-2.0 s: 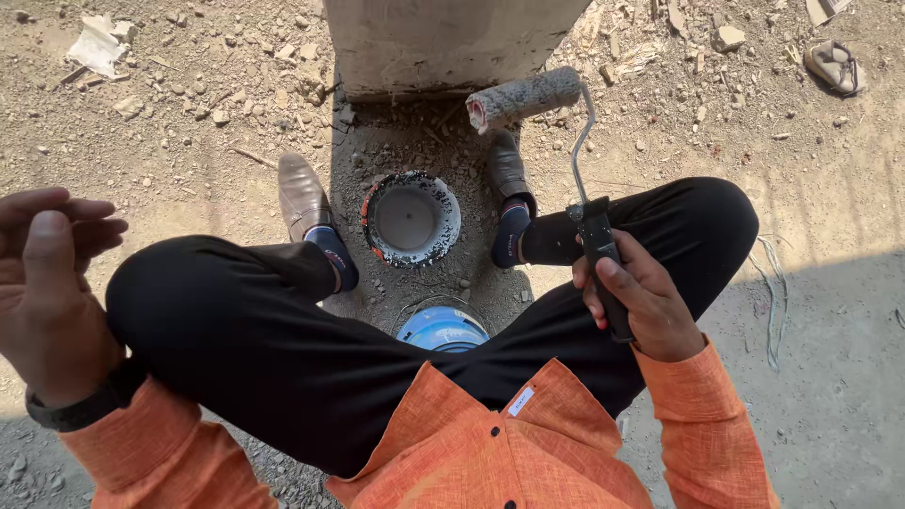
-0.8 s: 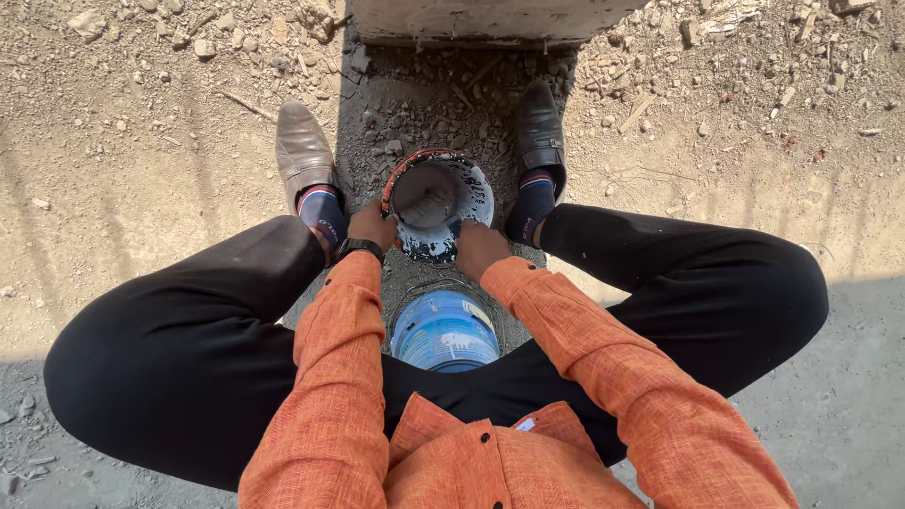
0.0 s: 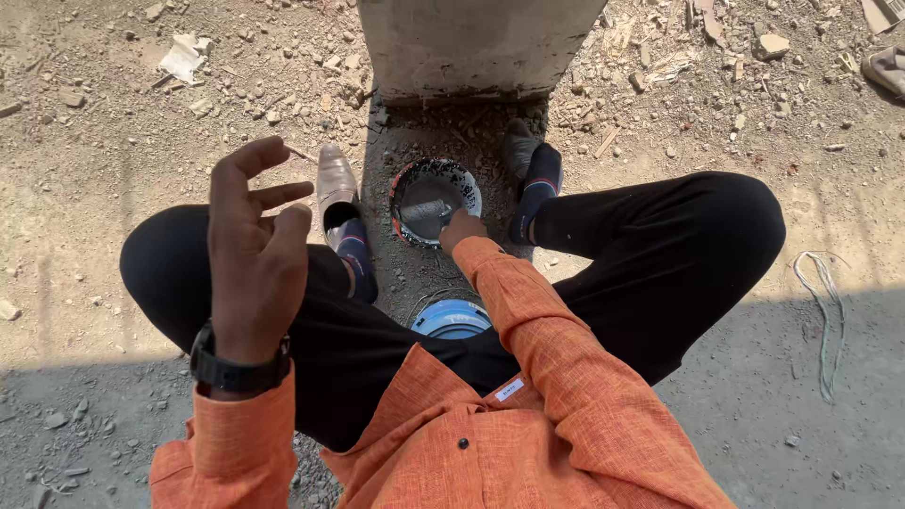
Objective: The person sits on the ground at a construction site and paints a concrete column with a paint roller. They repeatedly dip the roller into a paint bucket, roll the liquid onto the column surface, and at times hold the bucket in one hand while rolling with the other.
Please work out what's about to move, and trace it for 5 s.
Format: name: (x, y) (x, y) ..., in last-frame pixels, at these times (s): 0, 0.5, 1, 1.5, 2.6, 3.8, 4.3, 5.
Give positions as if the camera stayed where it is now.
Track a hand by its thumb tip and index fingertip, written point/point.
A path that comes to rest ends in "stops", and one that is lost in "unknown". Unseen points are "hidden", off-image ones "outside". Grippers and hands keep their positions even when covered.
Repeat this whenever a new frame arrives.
paint roller with black handle: (440, 213) (440, 224) (435, 216) (433, 217) (447, 186) (440, 87) (459, 67) outside
small white paint bucket with orange-splattered rim: (434, 202) (434, 202) (434, 202) (433, 220) (425, 185) (412, 107) stops
left hand: (293, 211)/(274, 149) (321, 186)/(315, 150) (374, 76)/(364, 51) (399, 240)/(389, 233) (387, 198)/(380, 193) (446, 123)/(455, 150) (452, 136)/(447, 125) (471, 100)/(459, 15)
right hand: (443, 226)/(463, 217) (444, 231)/(459, 221) (439, 236)/(447, 216) (437, 236)/(445, 221) (469, 210)/(487, 190) (439, 132)/(436, 151) (457, 168)/(446, 150) (468, 79)/(479, 37)

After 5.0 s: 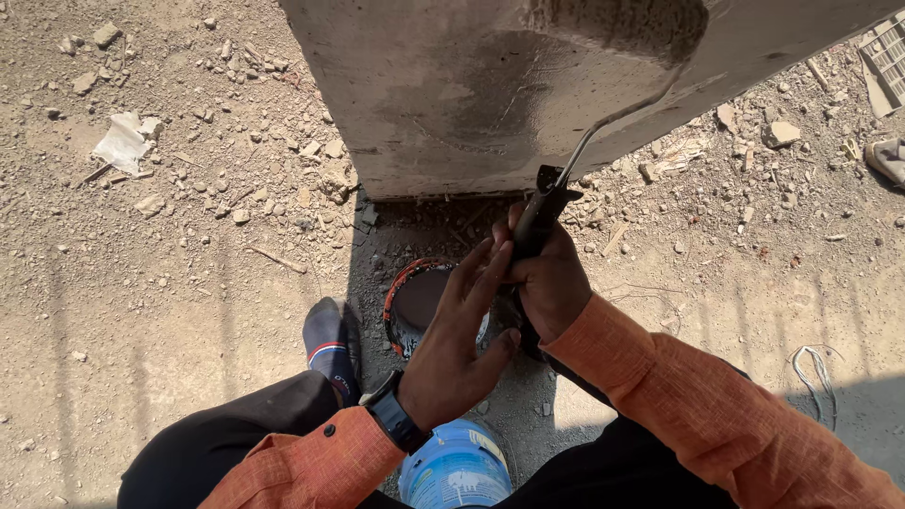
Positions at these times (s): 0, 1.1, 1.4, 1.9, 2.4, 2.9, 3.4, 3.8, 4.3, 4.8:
paint roller with black handle: (594, 130) (529, 173) (572, 111) (513, 221) (527, 189) (548, 116) (489, 193) (553, 127) (521, 185) (580, 122)
left hand: (514, 339)/(502, 241) (453, 380)/(460, 332) (452, 388)/(457, 350) (453, 394)/(458, 359) (456, 393)/(463, 358) (450, 391)/(458, 358) (455, 396)/(465, 358) stops
right hand: (501, 273)/(515, 226) (493, 287)/(500, 259) (501, 245)/(514, 208) (498, 318)/(498, 297) (502, 300)/(504, 280) (480, 249)/(490, 207) (470, 307)/(469, 288) (483, 256)/(493, 228) (491, 299)/(491, 280) (501, 242)/(512, 215)

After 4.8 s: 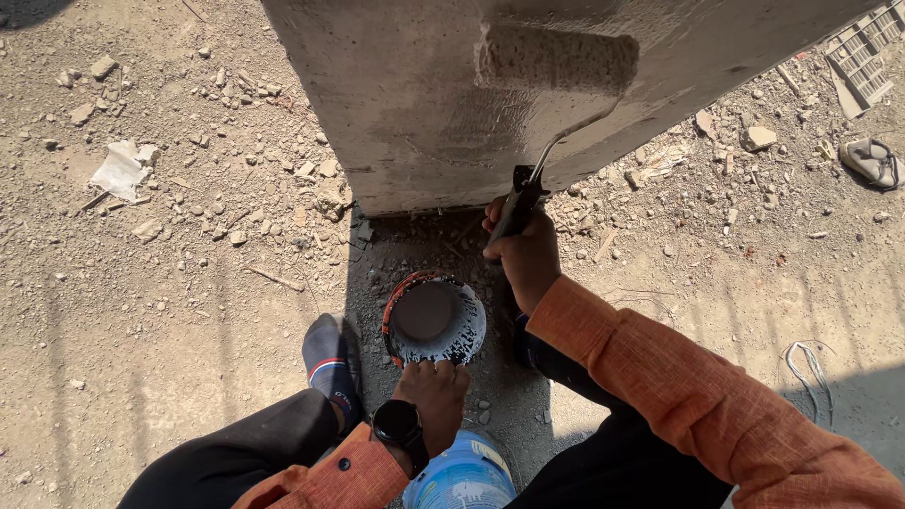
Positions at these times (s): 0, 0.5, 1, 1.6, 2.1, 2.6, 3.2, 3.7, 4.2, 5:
paint roller with black handle: (556, 139) (497, 218) (535, 133) (496, 190) (550, 159) (471, 218) (517, 185) (517, 206) (551, 160) (545, 159)
left hand: (451, 407)/(458, 371) (456, 407)/(463, 369) (454, 406)/(461, 373) (457, 406)/(462, 371) (465, 338)/(453, 285) (477, 331)/(469, 293) (483, 314)/(471, 252) (497, 317)/(497, 263) (519, 306)/(511, 235) (508, 311)/(504, 237)
right hand: (487, 254)/(497, 229) (489, 312)/(486, 302) (482, 252)/(490, 229) (471, 304)/(471, 284) (483, 277)/(492, 253) (464, 318)/(461, 310) (467, 298)/(467, 276) (490, 303)/(489, 289) (505, 273)/(507, 254) (499, 276)/(502, 255)

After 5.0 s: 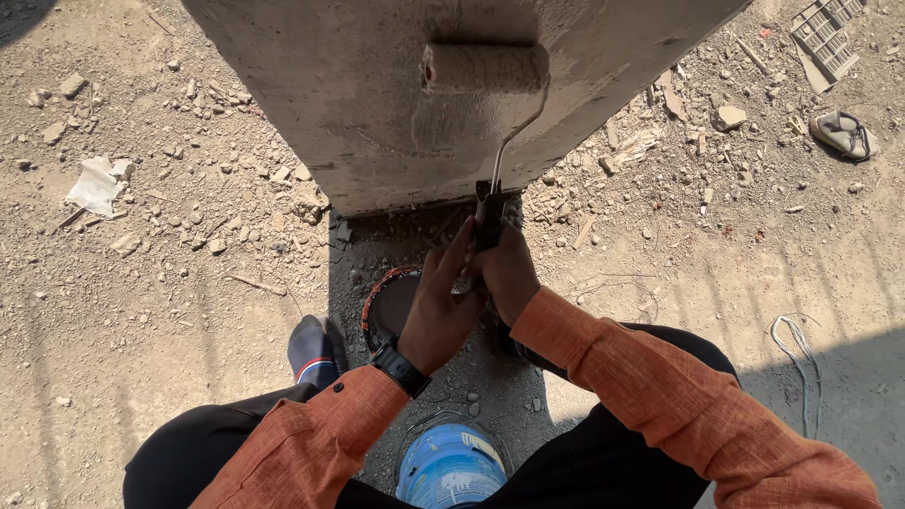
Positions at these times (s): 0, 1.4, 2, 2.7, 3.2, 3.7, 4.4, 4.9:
paint roller with black handle: (502, 144) (419, 166) (408, 158) (403, 196) (353, 121) (386, 142) (372, 189) (363, 121)
left hand: (475, 295)/(465, 222) (424, 300)/(397, 245) (419, 299)/(393, 248) (432, 307)/(413, 288) (411, 261)/(396, 240) (416, 264)/(402, 252) (386, 288)/(378, 269) (380, 218)/(365, 221)
right hand: (468, 264)/(470, 243) (397, 282)/(401, 264) (399, 284)/(400, 267) (408, 302)/(406, 288) (549, 341)/(591, 299) unknown

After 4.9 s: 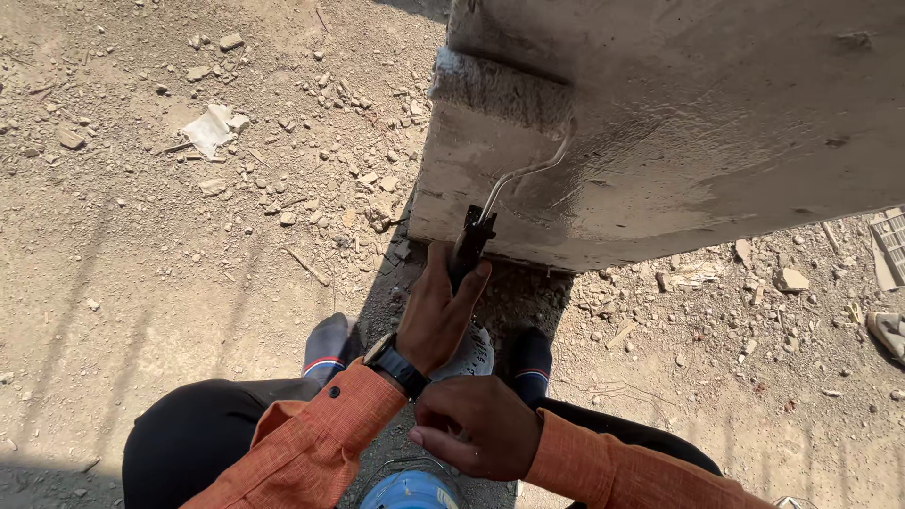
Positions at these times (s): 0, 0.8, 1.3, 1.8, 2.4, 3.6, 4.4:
paint roller with black handle: (501, 181) (517, 148) (517, 146) (539, 127) (517, 166) (585, 111) (620, 11)
left hand: (483, 269)/(462, 264) (487, 253)/(469, 254) (493, 253)/(477, 255) (499, 229)/(476, 231) (494, 255)/(466, 259) (538, 228)/(502, 222) (532, 170)/(509, 164)
right hand: (418, 441)/(432, 432) (425, 424)/(438, 413) (428, 420)/(441, 413) (422, 423)/(435, 415) (421, 426)/(427, 416) (414, 425)/(408, 415) (402, 410)/(406, 406)

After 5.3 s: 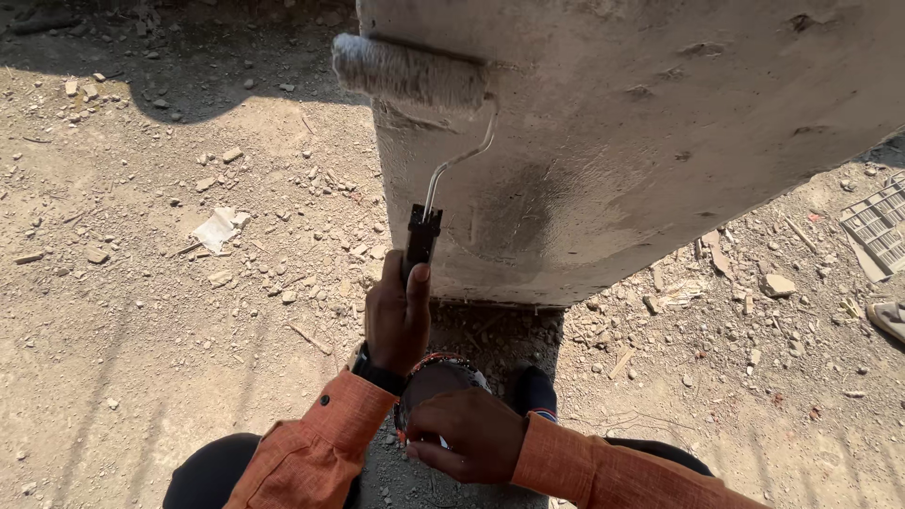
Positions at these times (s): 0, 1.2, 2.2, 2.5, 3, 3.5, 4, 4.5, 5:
paint roller with black handle: (438, 170) (473, 106) (545, 66) (513, 157) (470, 249) (435, 265) (430, 271) (433, 286) (432, 281)
left hand: (419, 268)/(418, 275) (440, 216)/(436, 221) (494, 210)/(486, 227) (474, 259)/(462, 275) (464, 333)/(459, 315) (437, 341)/(436, 333) (433, 355)/(429, 357) stops
right hand: (414, 455)/(415, 448) (408, 446)/(416, 442) (413, 378)/(416, 373) (439, 361)/(440, 354) (446, 370)/(452, 328) (442, 378)/(445, 343) (448, 370)/(449, 349) (448, 368)/(450, 350) (454, 358)/(458, 344)

